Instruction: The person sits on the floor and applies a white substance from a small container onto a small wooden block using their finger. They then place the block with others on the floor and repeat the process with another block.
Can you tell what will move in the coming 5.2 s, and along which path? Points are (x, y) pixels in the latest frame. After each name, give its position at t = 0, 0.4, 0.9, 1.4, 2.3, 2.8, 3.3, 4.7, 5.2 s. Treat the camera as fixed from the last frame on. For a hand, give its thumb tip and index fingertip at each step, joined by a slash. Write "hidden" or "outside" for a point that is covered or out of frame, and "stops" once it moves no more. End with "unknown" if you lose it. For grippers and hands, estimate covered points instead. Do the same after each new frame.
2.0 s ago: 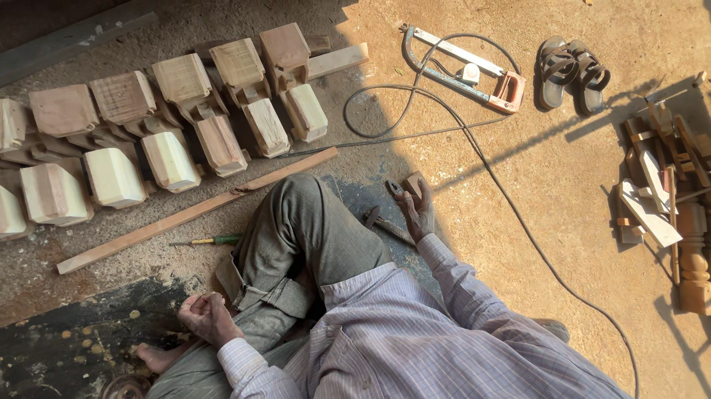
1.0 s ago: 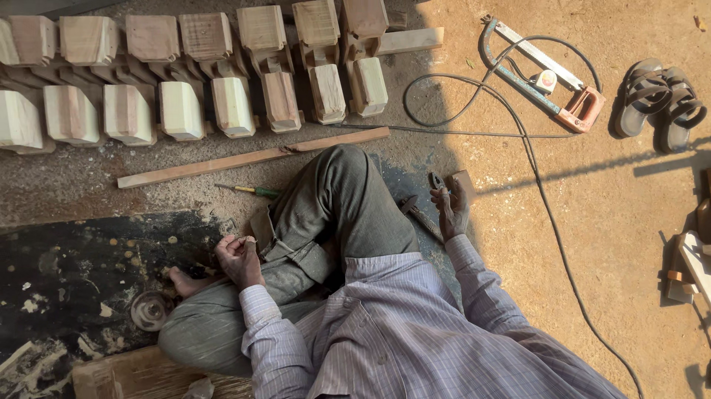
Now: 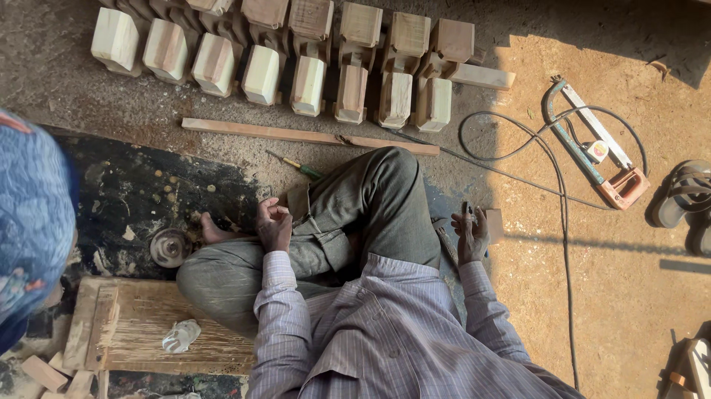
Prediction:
left hand: (290, 210)/(276, 195) (302, 215)/(283, 210) (277, 253)/(282, 226) (264, 273)/(278, 238) (260, 276)/(263, 246) (264, 273)/(251, 245) (260, 257)/(248, 253) outside outside
right hand: (468, 212)/(477, 204) (457, 179)/(464, 165) (309, 233)/(314, 186) (294, 231)/(292, 204) (278, 237)/(275, 219) (276, 254)/(264, 216) (273, 318)/(236, 272) (243, 333)/(214, 287) (245, 334)/(215, 289)

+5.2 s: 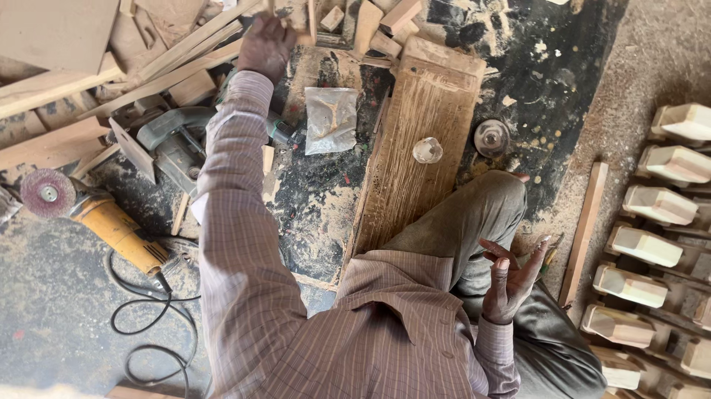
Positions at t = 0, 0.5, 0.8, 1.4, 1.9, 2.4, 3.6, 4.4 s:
wooden bracket assembly with blocks: (282, 16) (306, 11) (466, 54) (593, 216) (600, 200) (602, 212) stops
left hand: (278, 41)/(284, 28) (285, 40)/(292, 17) (382, 75)/(392, 58) (634, 175)/(629, 149) (557, 226)/(550, 187) (556, 218)/(578, 187) (418, 156)/(420, 110) (385, 154)/(386, 129)
right hand: (502, 261)/(546, 238) (505, 258)/(547, 239) (503, 241)/(564, 229) (563, 247)/(595, 255) (554, 235)/(583, 252) (526, 266)/(551, 275) (533, 261)/(553, 263) (533, 259)/(557, 262)

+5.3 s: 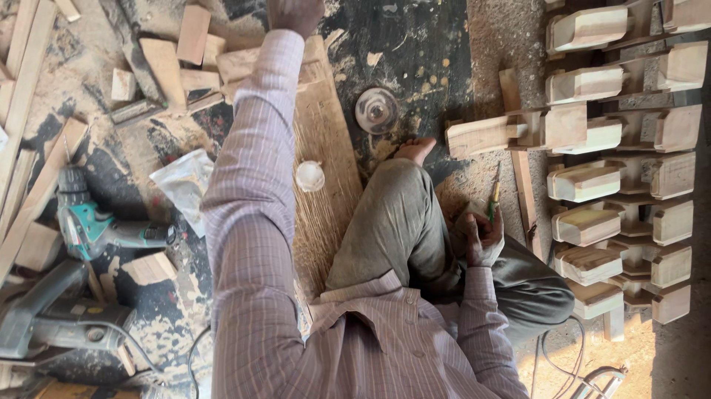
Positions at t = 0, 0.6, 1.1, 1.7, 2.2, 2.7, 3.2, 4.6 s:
pale chamfered wooden block: hidden hidden outside (321, 188) (262, 327) (265, 327) (265, 319) (237, 305)
right hand: (469, 216)/(497, 202) (473, 223)/(500, 209) (472, 224)/(494, 211) (409, 232)/(463, 180) (284, 290)/(291, 230) (284, 293)/(280, 239) (288, 277)/(289, 223) (314, 196)/(320, 165)

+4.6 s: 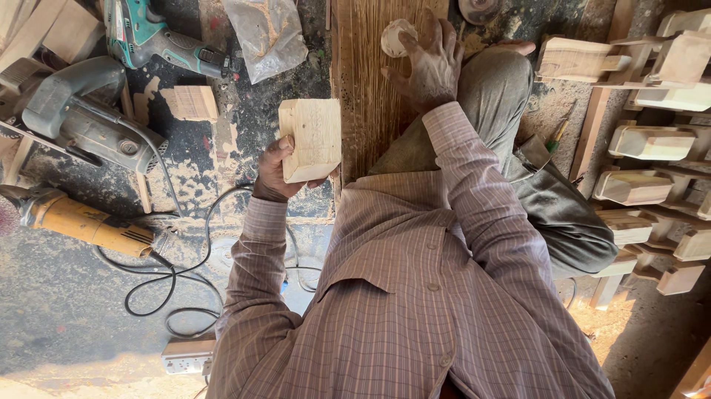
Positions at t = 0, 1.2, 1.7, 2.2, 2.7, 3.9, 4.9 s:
pale chamfered wooden block: (310, 139) (312, 133) (312, 125) (342, 108) (364, 117) (370, 117) (373, 125)
left hand: (283, 141)/(320, 120) (283, 125)/(324, 113) (279, 116)/(307, 95) (312, 95)/(336, 75) (336, 100)/(362, 85) (343, 99)/(367, 87) (347, 104)/(372, 97)
right hand: (387, 72)/(405, 37) (387, 63)/(404, 26) (411, 63)/(413, 34) (393, 157)/(387, 96) (394, 161)/(385, 104) (402, 173)/(398, 136) (429, 129)/(415, 104)

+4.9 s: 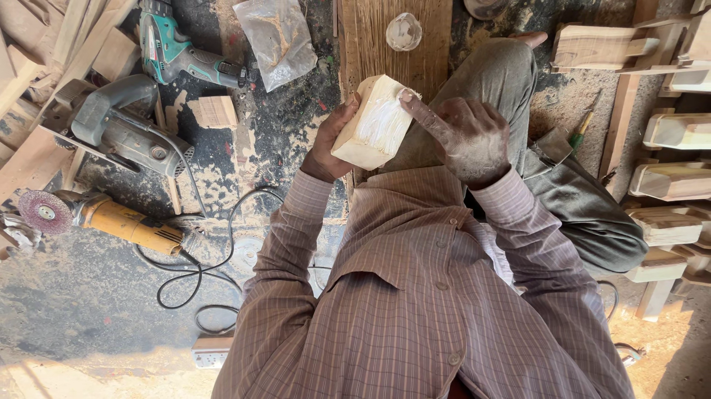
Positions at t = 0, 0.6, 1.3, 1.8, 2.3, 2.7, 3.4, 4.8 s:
pale chamfered wooden block: (375, 122) (381, 131) (381, 127) (385, 130) (389, 129) (408, 109) (587, 95) (592, 46)
left hand: (349, 102)/(374, 95) (357, 107)/(383, 100) (362, 108)/(381, 104) (366, 111)/(386, 110) (369, 107)/(390, 106) (387, 96)/(411, 88) (596, 101)/(577, 102) (589, 86)/(548, 57)
right hand: (429, 122)/(408, 97) (435, 107)/(429, 82) (434, 101)/(414, 84) (437, 115)/(414, 97) (452, 107)/(438, 95) (461, 121)/(532, 67) (571, 128)/(613, 118) (608, 64)/outside

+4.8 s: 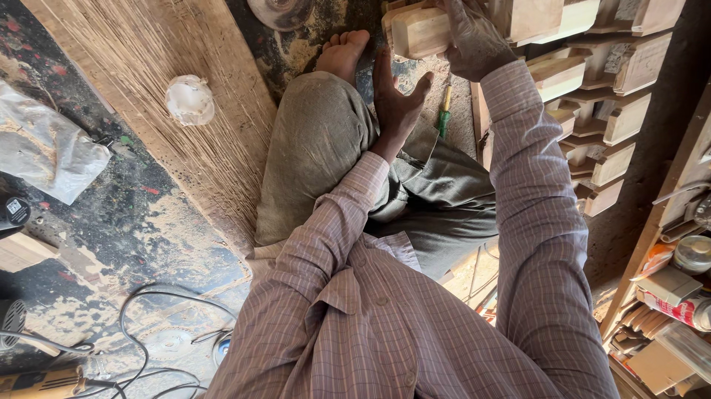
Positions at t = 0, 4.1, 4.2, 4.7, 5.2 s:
pale chamfered wooden block: (422, 31) (409, 38) (410, 37) (411, 40) (413, 31)
left hand: (434, 73)/(386, 43) (410, 68)/(378, 31) (408, 63)/(380, 24) (399, 55)/(383, 23) (399, 61)/(384, 19)

